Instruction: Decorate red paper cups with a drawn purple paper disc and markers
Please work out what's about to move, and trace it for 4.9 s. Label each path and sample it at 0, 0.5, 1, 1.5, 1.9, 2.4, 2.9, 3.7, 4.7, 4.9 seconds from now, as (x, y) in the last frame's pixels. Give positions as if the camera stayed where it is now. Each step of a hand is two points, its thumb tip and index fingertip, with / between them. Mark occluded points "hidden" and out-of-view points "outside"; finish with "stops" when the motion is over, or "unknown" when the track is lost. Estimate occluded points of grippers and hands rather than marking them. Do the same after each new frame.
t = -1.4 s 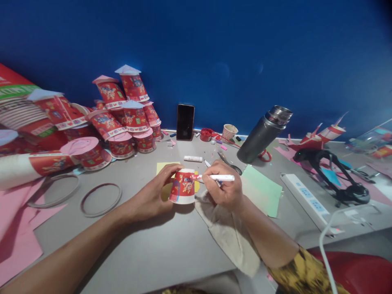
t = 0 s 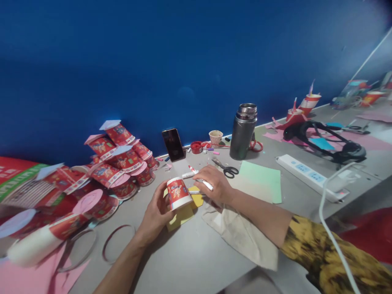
red patterned paper cup: (178, 193) (179, 192) (178, 194) (179, 190) (186, 185) (185, 186) (188, 190) (184, 188) (195, 216) (193, 219)
white marker with red tip: (202, 180) (204, 177) (205, 177) (202, 184) (208, 175) (208, 175) (208, 175) (209, 177) (204, 189) (202, 187)
left hand: (180, 206)/(169, 182) (182, 206)/(171, 183) (181, 206)/(167, 184) (184, 207)/(167, 184) (178, 203)/(167, 183) (181, 204)/(171, 184) (180, 204)/(170, 185) (188, 210)/(168, 182) (186, 238)/(189, 189) (186, 238)/(190, 192)
right hand: (194, 183)/(192, 181) (197, 180)/(193, 177) (197, 180)/(193, 176) (195, 189)/(195, 190) (201, 178)/(200, 180) (201, 178)/(200, 180) (199, 177)/(200, 180) (201, 181)/(201, 180) (194, 198)/(193, 195) (192, 193)/(190, 192)

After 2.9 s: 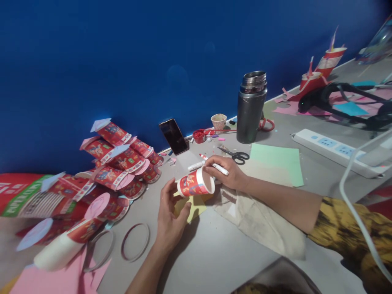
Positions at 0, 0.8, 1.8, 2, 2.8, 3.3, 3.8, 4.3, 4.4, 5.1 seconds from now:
red patterned paper cup: (195, 184) (190, 182) (206, 211) (204, 215) (199, 201) (188, 194) stops
white marker with red tip: (215, 165) (216, 167) (212, 180) (209, 179) (210, 172) (213, 185) (212, 186) (211, 188) stops
left hand: (189, 199)/(175, 180) (198, 205)/(172, 177) (199, 234)/(195, 184) (199, 235)/(196, 187) (200, 219)/(191, 182) (191, 210)/(179, 180) stops
right hand: (205, 168)/(206, 171) (207, 172)/(207, 171) (202, 192)/(201, 189) (200, 187)/(198, 185) (202, 177)/(199, 177) (200, 192)/(202, 193) (199, 193)/(202, 195) (197, 195)/(202, 197) stops

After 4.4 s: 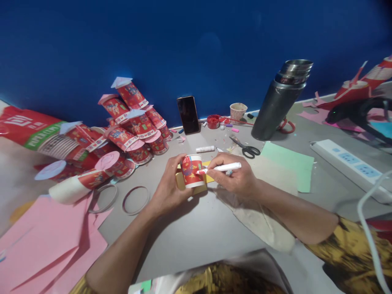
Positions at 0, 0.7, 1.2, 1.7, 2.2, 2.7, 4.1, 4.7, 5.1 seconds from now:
white marker with red tip: (220, 168) (220, 169) (221, 168) (221, 168) (220, 171) (220, 171) (228, 162) stops
right hand: (206, 171)/(209, 174) (206, 172)/(209, 176) (209, 171)/(211, 176) (210, 169)/(212, 175) (209, 173)/(212, 178) (209, 172)/(213, 178) (215, 164)/(219, 169) stops

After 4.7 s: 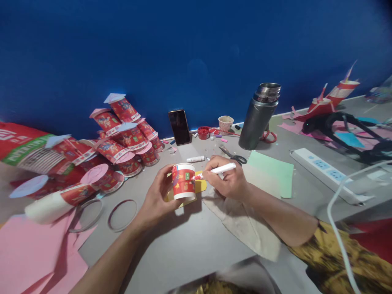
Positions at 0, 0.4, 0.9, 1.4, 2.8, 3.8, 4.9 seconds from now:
white marker with red tip: (216, 171) (216, 172) (215, 174) (215, 177) (211, 180) (212, 178) (209, 180)
right hand: (204, 173)/(207, 177) (203, 174)/(207, 179) (203, 176)/(206, 181) (203, 179)/(206, 184) (200, 182)/(202, 188) (202, 180)/(206, 185) (198, 183)/(199, 186)

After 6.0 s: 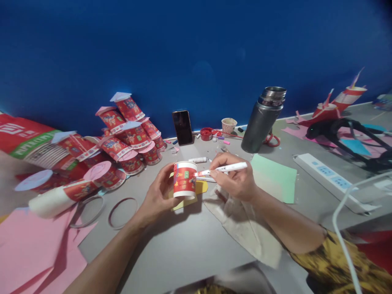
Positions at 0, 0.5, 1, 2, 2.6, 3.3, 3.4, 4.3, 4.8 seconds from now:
white marker with red tip: (222, 169) (212, 182) (214, 180) (219, 174) (216, 178) (213, 181) (213, 181) (214, 178) (212, 181)
right hand: (210, 172)/(212, 174) (202, 184)/(204, 188) (204, 183)/(206, 186) (208, 175)/(209, 179) (206, 179)/(207, 184) (202, 180)/(203, 187) (202, 180)/(203, 186) (203, 179)/(205, 184) (202, 183)/(204, 189)

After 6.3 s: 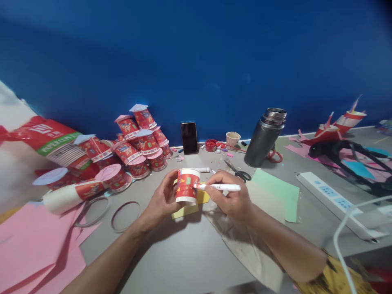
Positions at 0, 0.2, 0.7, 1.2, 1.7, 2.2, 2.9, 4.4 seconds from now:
white marker with red tip: (217, 187) (217, 189) (218, 185) (217, 189) (219, 186) (228, 173) (220, 174) (214, 188)
right hand: (208, 186)/(209, 190) (208, 188)/(209, 193) (209, 185)/(209, 190) (207, 189)/(210, 196) (208, 187)/(211, 192) (217, 172)/(219, 176) (211, 171)/(211, 176) (203, 187)/(203, 191)

